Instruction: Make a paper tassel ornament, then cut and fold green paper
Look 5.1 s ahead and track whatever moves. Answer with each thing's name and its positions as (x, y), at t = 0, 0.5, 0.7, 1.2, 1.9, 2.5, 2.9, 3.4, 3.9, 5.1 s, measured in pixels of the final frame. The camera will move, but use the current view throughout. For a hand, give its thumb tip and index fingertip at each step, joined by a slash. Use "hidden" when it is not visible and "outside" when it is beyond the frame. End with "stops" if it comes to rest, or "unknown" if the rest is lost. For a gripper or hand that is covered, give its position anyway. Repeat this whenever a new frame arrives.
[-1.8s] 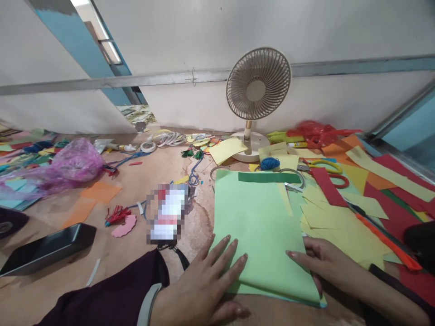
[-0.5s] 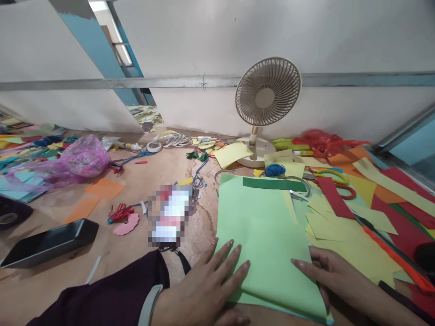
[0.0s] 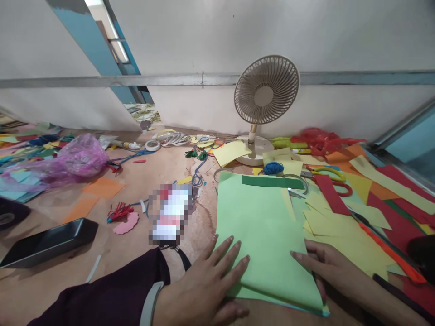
light green paper sheet: (265, 249) (262, 252) (261, 252) (261, 253) (258, 246) (258, 254) (263, 265) (255, 253) (262, 258) (250, 224)
left hand: (244, 316)/(251, 260) (245, 313)/(251, 264) (242, 308)/(251, 264) outside/(259, 271) (227, 278)/(257, 271) outside/(241, 277) outside/(243, 275) outside/(235, 280) outside/(240, 278) (248, 254)/(241, 217)
right hand: (288, 255)/(286, 259) (295, 263)/(293, 245) (254, 324)/(254, 260) outside/(253, 269) (268, 297)/(252, 272) outside/(285, 290) outside/(276, 286) outside/(269, 286) outside/(308, 289) (396, 254)/(392, 254)

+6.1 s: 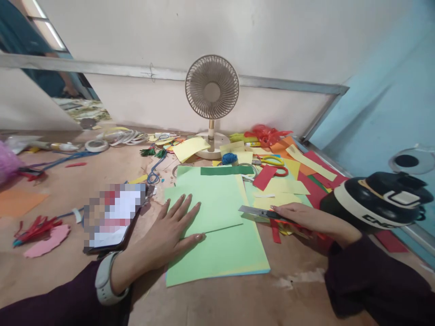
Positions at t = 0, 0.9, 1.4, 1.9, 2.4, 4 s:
orange utility knife: hidden (275, 222) (268, 221) (267, 223) (268, 225) (245, 236)

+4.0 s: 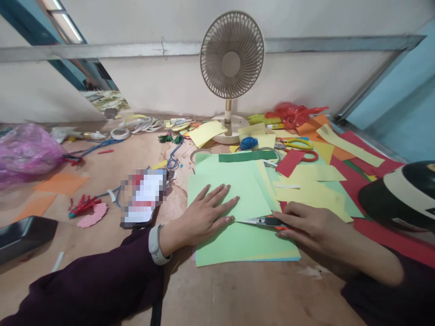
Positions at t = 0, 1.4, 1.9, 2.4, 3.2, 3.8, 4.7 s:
light green paper sheet: (232, 197) (234, 190) (233, 189) (233, 188) (232, 190) (231, 190) (235, 189)
orange utility knife: (268, 222) (271, 213) (264, 215) (254, 216) (248, 217) (239, 219) (279, 177)
left hand: (231, 221)/(241, 200) (220, 209)/(227, 193) (221, 209)/(228, 193) (220, 210)/(229, 193) (213, 204)/(223, 192) (210, 202)/(222, 193) (226, 223)/(226, 190)
right hand: (282, 229)/(270, 219) (276, 220)/(270, 213) (269, 222)/(263, 215) (259, 224)/(254, 217) (252, 225)/(248, 219) (241, 227)/(239, 221) (278, 186)/(277, 175)

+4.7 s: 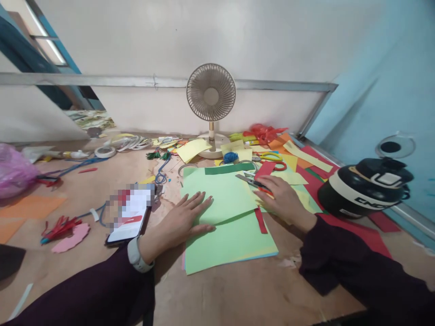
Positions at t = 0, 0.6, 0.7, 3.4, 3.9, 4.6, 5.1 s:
orange utility knife: (257, 185) (269, 190) stops
black and white water jug: (362, 190) (362, 190) (364, 191) hidden hidden (341, 196) (352, 189)

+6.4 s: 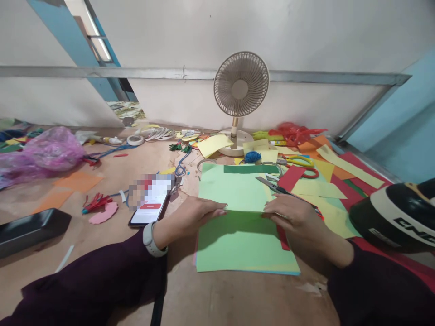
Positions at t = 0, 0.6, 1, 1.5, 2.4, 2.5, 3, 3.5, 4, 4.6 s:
light green paper sheet: (238, 197) (244, 210) (245, 249) (244, 230) (241, 220) stops
left hand: (224, 213)/(229, 208) (220, 205)/(222, 207) (218, 250)/(229, 246) (229, 230)/(218, 240) (231, 224)/(219, 235) (231, 223)/(219, 234) (232, 225)/(218, 234) (231, 223)/(219, 234) (229, 223)/(219, 234) (227, 242)/(243, 235)
right hand: (269, 213)/(265, 217) (266, 215)/(264, 211) (269, 251)/(256, 252) (259, 228)/(272, 238) (253, 294)/(244, 239) (253, 291)/(244, 237) (252, 288)/(245, 235) (254, 294)/(244, 238) (253, 293)/(244, 237) (249, 293)/(243, 239)

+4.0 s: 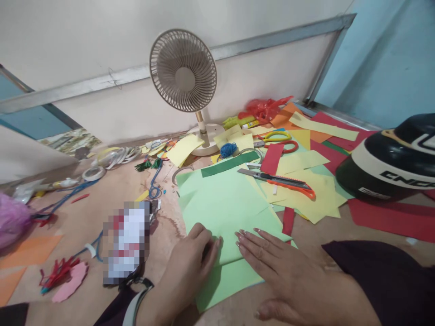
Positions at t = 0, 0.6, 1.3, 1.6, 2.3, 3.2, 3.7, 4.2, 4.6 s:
light green paper sheet: (230, 234) (231, 232) (230, 236) (229, 233) (233, 239) (229, 241) (227, 241) (215, 232) (213, 241)
left hand: (218, 239)/(212, 256) (222, 263)/(237, 247) outside/(243, 256) outside/(243, 257) outside/(208, 272) (205, 270)/(192, 241) (203, 253)/(202, 239) (188, 242)/(188, 235) (177, 259)/(186, 244)
right hand: (263, 318)/(237, 252) (260, 316)/(238, 252) (258, 308)/(238, 253) outside/(241, 252) (303, 300)/(281, 247) (299, 285)/(280, 249) (298, 280)/(279, 247) (306, 252)/(293, 220) (288, 257)/(294, 214)

